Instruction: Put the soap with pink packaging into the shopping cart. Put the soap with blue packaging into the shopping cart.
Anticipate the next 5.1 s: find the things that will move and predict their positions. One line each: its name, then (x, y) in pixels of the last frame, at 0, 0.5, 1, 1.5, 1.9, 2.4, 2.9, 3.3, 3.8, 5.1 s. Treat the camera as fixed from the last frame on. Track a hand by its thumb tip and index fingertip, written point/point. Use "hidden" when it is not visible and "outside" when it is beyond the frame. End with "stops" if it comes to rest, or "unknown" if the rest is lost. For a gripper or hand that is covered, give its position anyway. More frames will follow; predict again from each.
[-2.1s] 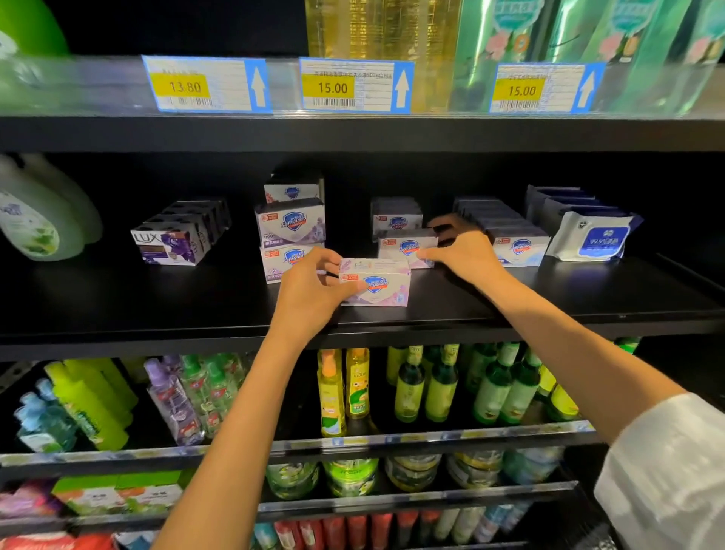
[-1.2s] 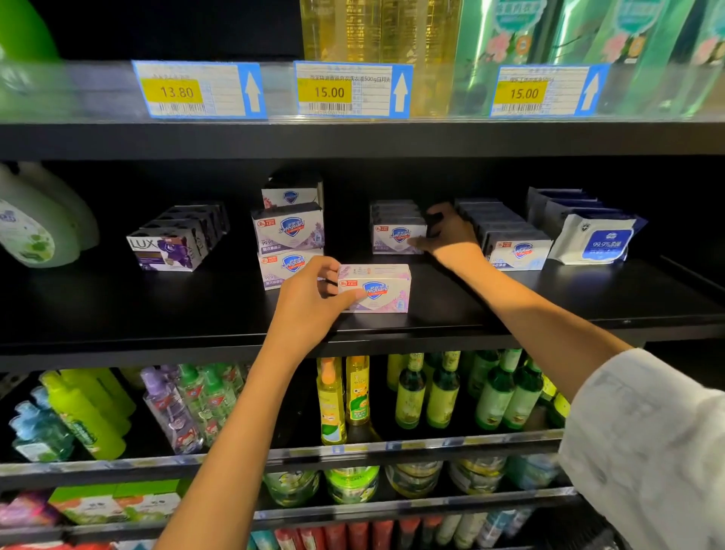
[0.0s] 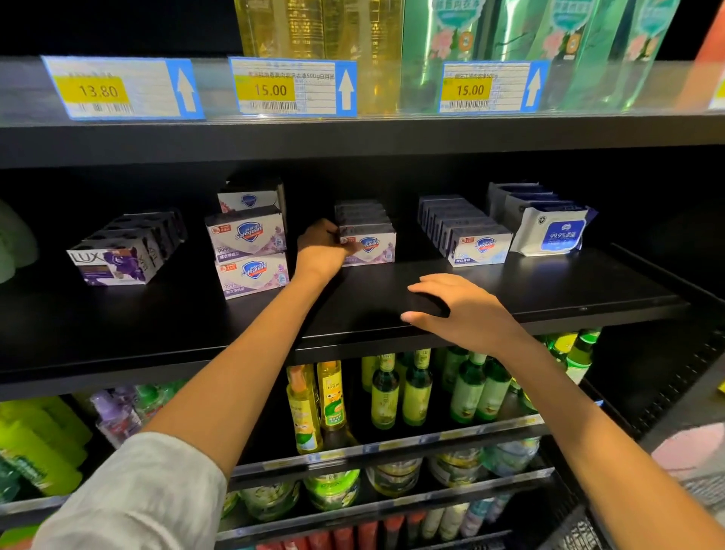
pink Safeguard soap box: (247, 232) (247, 232) (247, 232) (247, 232) (254, 242) (368, 275) (368, 259) (368, 257) (370, 245) (370, 245)
pink Safeguard soap box: (253, 273) (253, 273) (253, 273) (255, 272) (257, 276) (274, 277) (290, 287) (290, 287) (355, 287) (375, 266)
left hand: (361, 247)/(341, 237) (360, 244)/(333, 233) (283, 278)/(276, 281) (244, 285)/(214, 257) (240, 276)/(219, 266) (255, 278)/(236, 266) (268, 291)/(254, 274) (269, 294)/(255, 275) (337, 288)/(323, 270) (445, 321)/(430, 292)
right hand: (406, 312)/(409, 283) (405, 313)/(409, 283) (366, 275)/(364, 257) (269, 250)/(276, 212) (279, 246)/(287, 220) (390, 281)/(393, 255) (384, 262)/(396, 245) (388, 261)/(409, 232) (417, 315)/(421, 288) (494, 255)/(503, 236)

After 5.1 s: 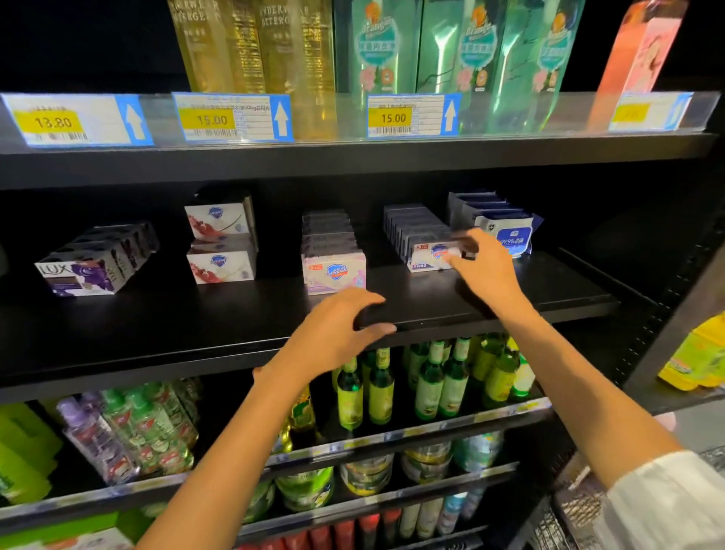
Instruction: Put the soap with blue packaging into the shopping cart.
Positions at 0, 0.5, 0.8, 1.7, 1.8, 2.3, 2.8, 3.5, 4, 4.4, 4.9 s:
blue and white Safeguard soap box: (434, 256) (437, 256) (434, 261) (437, 271) (437, 270) (436, 269) (435, 268) (434, 267) stops
left hand: (393, 323)/(383, 297) (408, 335)/(401, 300) (410, 337)/(401, 302) (415, 271)/(409, 261) (414, 272)/(408, 261) (414, 268)/(407, 256) (411, 271)/(406, 262) (414, 270)/(400, 251) (410, 279)/(402, 257) (414, 282)/(407, 251) (410, 268)/(404, 261)
right hand: (445, 261)/(454, 243) (446, 264)/(458, 241) (443, 264)/(455, 251) (452, 264)/(450, 254) (454, 262)/(450, 253) (457, 261)/(447, 259) (455, 269)/(449, 254) (453, 273)/(451, 247) (455, 261)/(448, 246) (458, 255)/(444, 255) (456, 268)/(448, 256)

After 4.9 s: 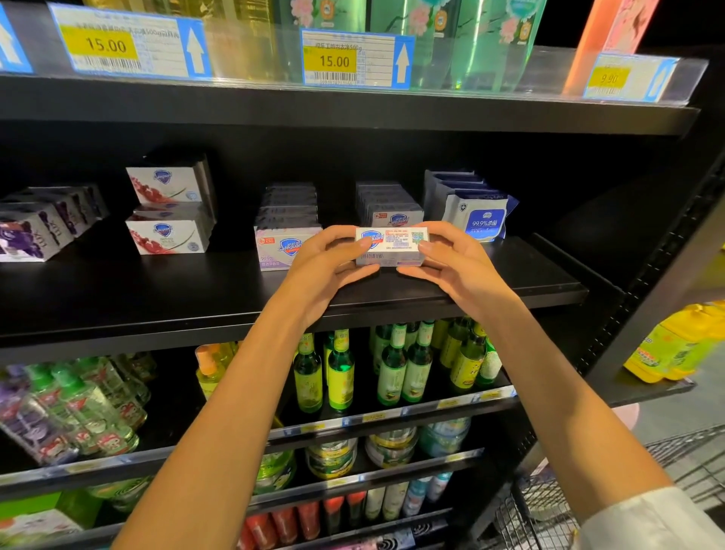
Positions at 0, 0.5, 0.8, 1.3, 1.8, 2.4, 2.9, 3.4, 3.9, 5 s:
blue and white Safeguard soap box: (391, 246) (390, 250) (390, 249) (389, 247) (355, 258) (301, 262) stops
blue and white Safeguard soap box: (398, 218) (398, 218) (398, 218) (398, 218) (398, 218) (398, 218) (398, 218) (395, 225) (394, 235) (413, 247)
left hand: (368, 244)/(365, 237) (368, 259)/(365, 238) (369, 246)/(357, 221) (369, 257)/(361, 230) (344, 262)/(332, 233) (291, 272)/(277, 241) (326, 292)/(315, 273) (349, 314)/(351, 290) (350, 313)/(350, 288) (389, 235)/(388, 235)
right hand: (418, 246)/(413, 234) (418, 238)/(409, 229) (414, 250)/(412, 226) (410, 250)/(412, 227) (399, 266)/(396, 244) (380, 296)/(378, 277) (399, 244)/(405, 229) (399, 227)/(415, 223) (404, 232)/(418, 228) (428, 245)/(428, 227)

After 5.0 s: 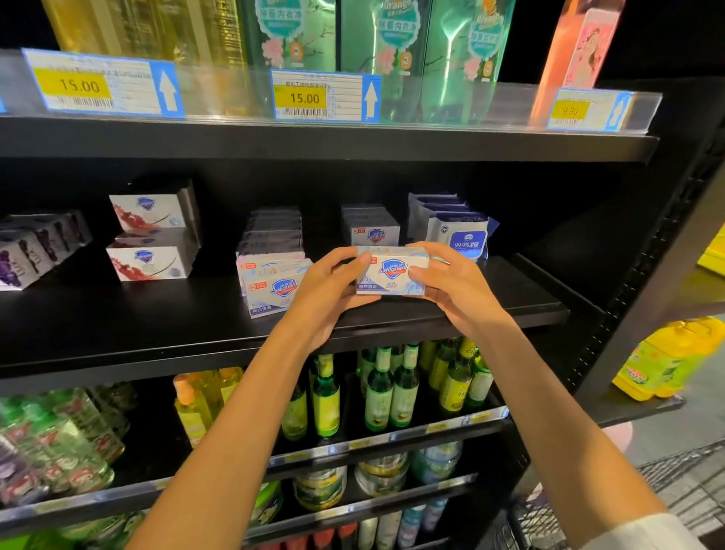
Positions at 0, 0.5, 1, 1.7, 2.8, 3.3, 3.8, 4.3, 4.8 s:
blue and white Safeguard soap box: (392, 271) (390, 270) (391, 271) (388, 267) (387, 270) (391, 273) (388, 272) (388, 272) (346, 263)
left hand: (369, 259)/(369, 258) (371, 274)/(368, 258) (372, 280)/(366, 257) (372, 277)/(364, 253) (369, 271)/(368, 263) (369, 272)/(370, 258) (370, 277)/(367, 255) (375, 278)/(366, 250) (333, 272)/(323, 241)
right hand: (408, 268)/(409, 250) (416, 259)/(405, 254) (412, 269)/(406, 252) (409, 277)/(409, 250) (413, 268)/(405, 254) (412, 272)/(406, 257) (411, 262)/(407, 244) (405, 277)/(406, 252) (391, 292)/(388, 264)

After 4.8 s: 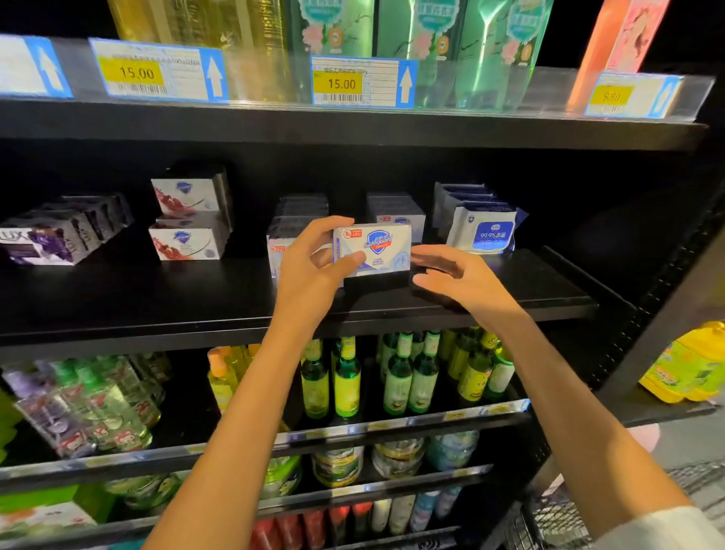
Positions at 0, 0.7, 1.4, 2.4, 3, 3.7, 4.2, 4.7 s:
blue and white Safeguard soap box: (373, 248) (308, 233) stops
blue and white Safeguard soap box: (403, 222) (403, 222) (403, 222) (390, 230) (421, 249) (425, 258) stops
left hand: (360, 256)/(351, 226) (293, 244)/(284, 213) (271, 250)/(245, 214) (351, 328)/(350, 300) (358, 314)/(358, 294) (392, 238)/(401, 246) (396, 248)/(398, 253) (396, 252)/(402, 247)
right hand: (415, 279)/(412, 252) (401, 306)/(398, 285) (402, 282)/(398, 271) (398, 231)/(415, 225) (439, 243)/(443, 236) (442, 252)/(447, 239) (447, 241)/(437, 238) (444, 259)/(438, 244)

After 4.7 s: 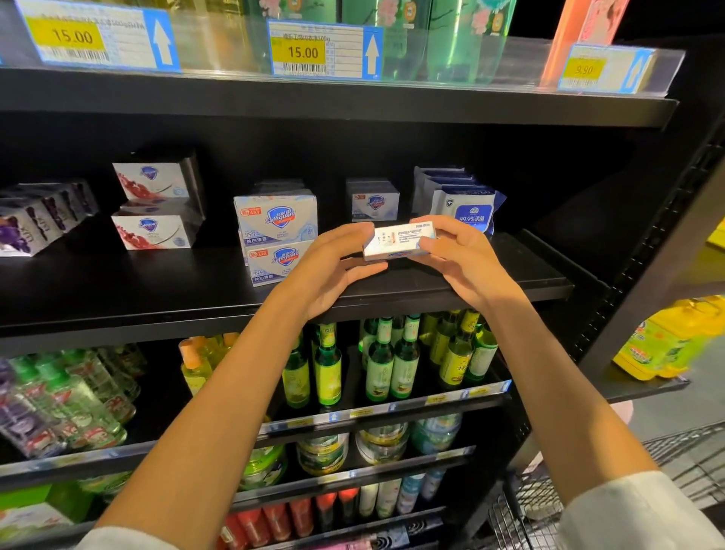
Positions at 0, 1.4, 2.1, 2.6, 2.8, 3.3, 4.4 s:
blue and white Safeguard soap box: (399, 240) (394, 244) (394, 244) (392, 243) (394, 245) (393, 247) (291, 273)
left hand: (371, 235)/(379, 231) (376, 258)/(373, 232) (375, 241)/(375, 235) (374, 251)/(370, 224) (372, 235)/(370, 228) (376, 251)/(368, 226) (284, 288)/(263, 255)
right hand: (421, 242)/(414, 227) (412, 242)/(411, 219) (410, 253)/(412, 227) (414, 244)/(407, 233) (413, 249)/(410, 229) (413, 241)/(407, 227) (383, 282)/(379, 263)

